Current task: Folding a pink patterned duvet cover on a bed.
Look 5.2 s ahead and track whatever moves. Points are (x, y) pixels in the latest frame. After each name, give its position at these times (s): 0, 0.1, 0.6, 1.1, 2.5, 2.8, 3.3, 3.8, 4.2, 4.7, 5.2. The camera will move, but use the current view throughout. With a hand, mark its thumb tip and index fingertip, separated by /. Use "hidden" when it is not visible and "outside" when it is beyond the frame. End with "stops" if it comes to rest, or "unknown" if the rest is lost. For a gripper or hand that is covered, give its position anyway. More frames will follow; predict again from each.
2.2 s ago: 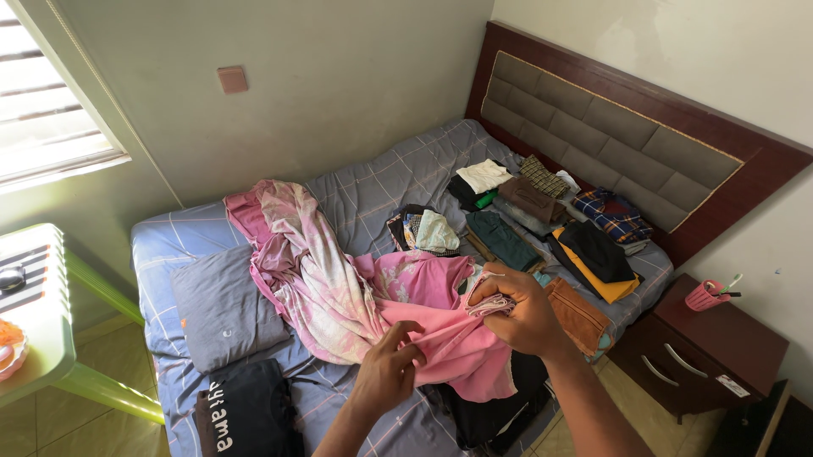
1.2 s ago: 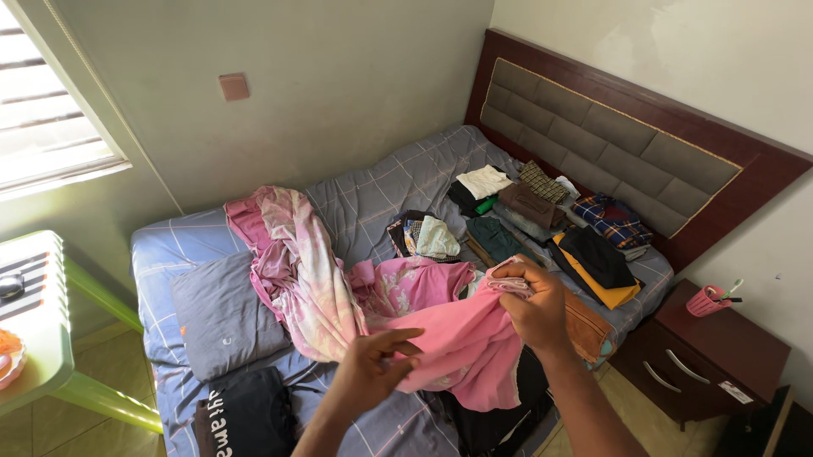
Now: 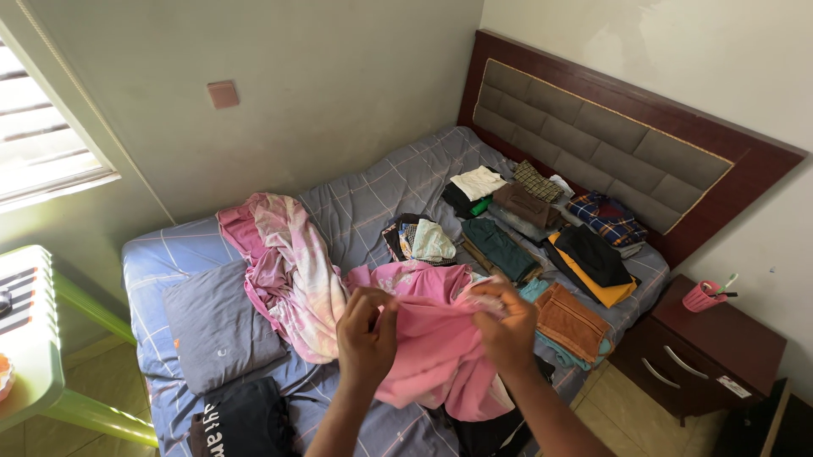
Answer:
pink patterned duvet cover: (413, 333) (419, 330) (367, 328) (361, 327) (389, 340) (395, 336) (388, 332) (378, 324) (394, 324) (454, 313) (445, 322)
left hand: (391, 302)/(389, 303) (399, 329)/(399, 329) (438, 379)/(448, 370) (433, 362)/(438, 353) (360, 362)/(342, 364) (326, 364)/(310, 365) (296, 339)/(290, 348) (445, 332)/(427, 332) (468, 311)/(461, 311) (472, 349)/(454, 348) (406, 350)/(408, 338)
right hand: (480, 311)/(471, 295) (498, 301)/(490, 286) (440, 345)/(425, 326) (428, 376)/(410, 322) (522, 313)/(527, 287) (555, 279)/(563, 248) (540, 274)/(550, 244) (503, 286)/(507, 258) (501, 287)/(503, 261) (532, 289)/(530, 267) (554, 311)/(551, 293)

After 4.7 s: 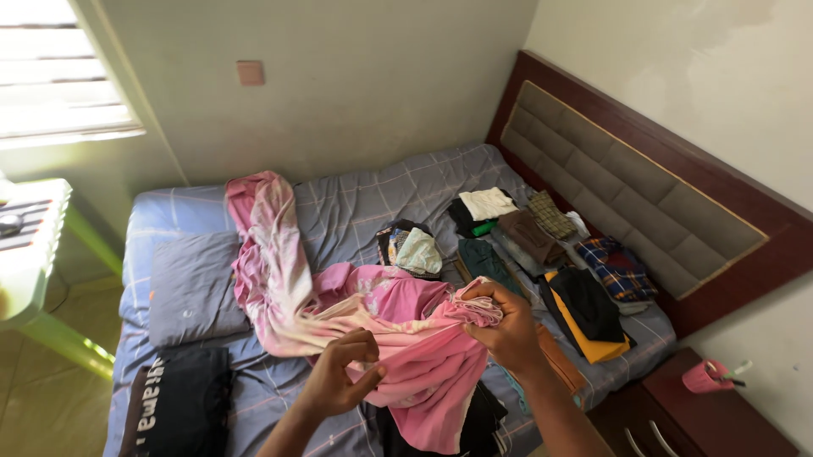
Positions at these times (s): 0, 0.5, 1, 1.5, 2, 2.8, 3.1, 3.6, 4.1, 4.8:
pink patterned duvet cover: (375, 330) (373, 337) (331, 308) (330, 332) (317, 345) (319, 342) (318, 344) (312, 337) (320, 340) (319, 344)
left hand: (383, 371)/(366, 366) (337, 354)/(344, 343) (355, 353)/(369, 352) (295, 324)/(303, 320) (252, 357)/(264, 351) (282, 353)/(280, 355) (274, 366)/(281, 360) (245, 322)/(251, 322) (279, 331)/(289, 314) (273, 324)/(275, 329)
right hand: (464, 325)/(466, 302) (477, 354)/(475, 334) (468, 391)/(465, 376) (490, 355)/(503, 334) (495, 346)/(506, 323) (486, 338)/(496, 315) (485, 337)/(495, 314) (480, 350)/(493, 327) stops

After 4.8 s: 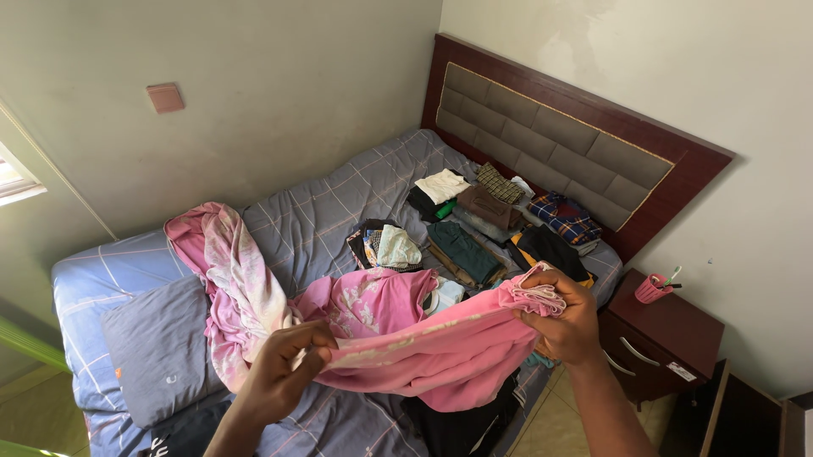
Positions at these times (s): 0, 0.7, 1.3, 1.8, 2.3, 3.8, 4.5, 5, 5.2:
pink patterned duvet cover: (375, 355) (332, 350) (337, 348) (326, 351) (362, 355) (370, 363) (377, 362) (327, 354) (323, 354)
left hand: (324, 352)/(325, 356) (412, 372)/(416, 384) (419, 303)/(421, 302) (411, 337)/(409, 329) (337, 340)/(337, 320) (349, 368)/(358, 366) (362, 370)/(376, 355) (401, 382)/(423, 354) (410, 356)/(410, 357)
right hand: (521, 314)/(525, 289) (445, 314)/(447, 289) (433, 321)/(436, 293) (434, 336)/(425, 306) (477, 324)/(472, 296) (484, 370)/(475, 348) (496, 374)/(485, 353) (488, 388)/(469, 367) (492, 386)/(475, 365)

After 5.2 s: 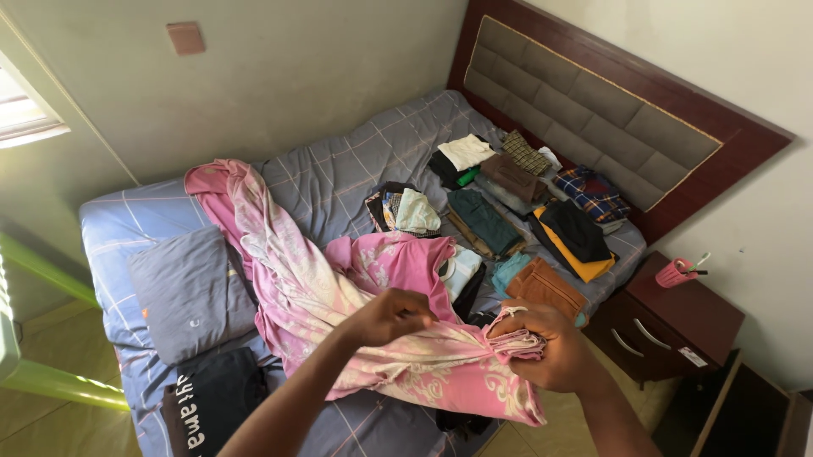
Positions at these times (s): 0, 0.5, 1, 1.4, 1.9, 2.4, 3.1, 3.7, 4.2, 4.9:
pink patterned duvet cover: (343, 315) (384, 335) (367, 313) (360, 319) (383, 325) (388, 315) (359, 306) (363, 315) (359, 313) (354, 314)
left hand: (428, 325)/(428, 325) (373, 319)/(373, 292) (395, 353)/(394, 354) (437, 367)/(431, 354) (369, 323)/(358, 327) (365, 305)/(376, 304) (410, 372)/(432, 369) (451, 320)/(456, 314) (423, 329)/(424, 317) (378, 370)/(380, 360)
right hand: (513, 361)/(497, 339) (518, 338)/(510, 318) (516, 321)/(511, 297) (511, 319)/(505, 297) (514, 314)/(510, 292) (520, 291)/(521, 267) (509, 294)/(513, 271) (474, 319)/(462, 286) (478, 321)/(469, 293) (494, 298)/(486, 273)

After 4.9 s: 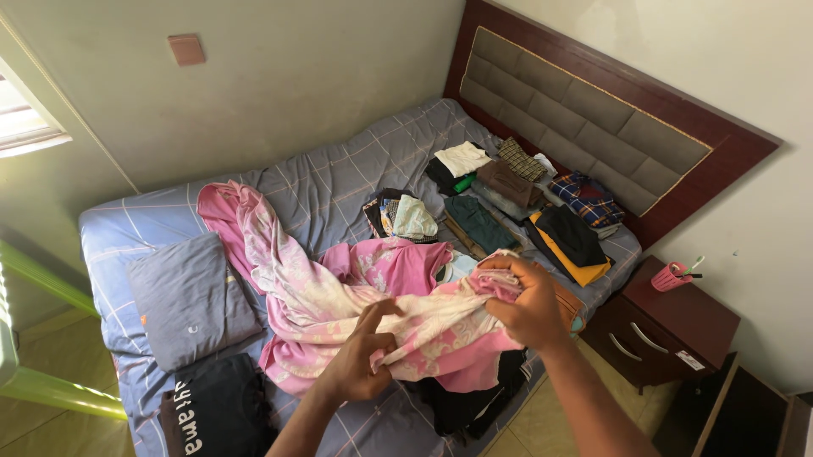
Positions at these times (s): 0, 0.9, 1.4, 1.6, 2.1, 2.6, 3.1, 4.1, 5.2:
pink patterned duvet cover: (353, 315) (373, 320) (377, 331) (386, 339) (390, 353) (393, 343) (370, 325) (401, 328) (395, 324)
left hand: (377, 371)/(380, 361) (214, 301)/(202, 300) (334, 328)/(342, 319) (404, 315)/(405, 301) (407, 330)/(415, 325) (395, 316)/(397, 311) (427, 360)/(428, 346) (357, 348)/(326, 331) (351, 323)/(366, 315)
right hand: (491, 299)/(483, 274) (515, 304)/(506, 281) (510, 342)/(499, 325) (509, 355)/(495, 338) (511, 348)/(498, 332) (509, 333)/(501, 316) (499, 319)/(496, 306) (532, 289)/(531, 263) (527, 291)/(527, 268)

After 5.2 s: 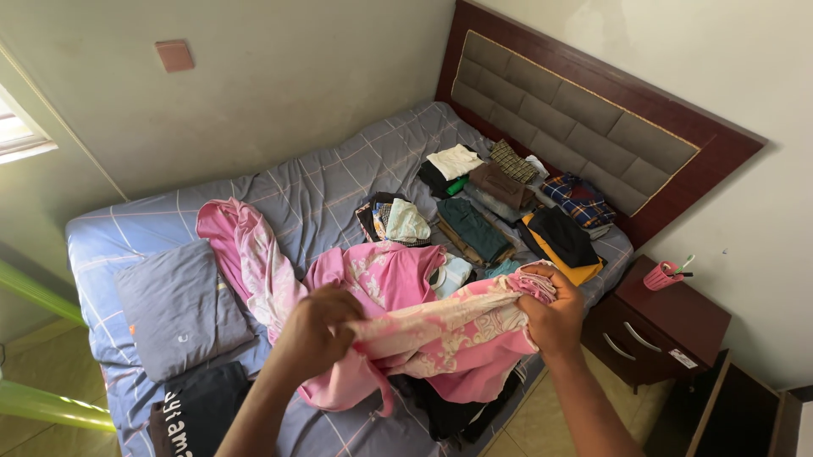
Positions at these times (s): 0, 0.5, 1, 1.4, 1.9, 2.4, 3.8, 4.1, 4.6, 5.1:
pink patterned duvet cover: (387, 333) (346, 343) (344, 347) (338, 339) (374, 326) (374, 359) (383, 330) (361, 307) (369, 326) (395, 348)
left hand: (342, 333)/(358, 325) (417, 356)/(443, 358) (424, 338)/(439, 327) (405, 318)/(408, 311) (303, 351)/(312, 337) (314, 379)/(322, 374) (222, 235)/(241, 224) (111, 157)/(110, 154) (220, 239)/(218, 235) (353, 396)/(347, 391)
right hand: (521, 296)/(520, 274) (462, 340)/(454, 317) (436, 358)/(441, 299) (467, 309)/(461, 287) (533, 279)/(528, 253) (525, 389)/(518, 368) (550, 363)/(544, 342) (560, 349)/(555, 330) (552, 328)/(545, 304) (552, 310)/(545, 291)

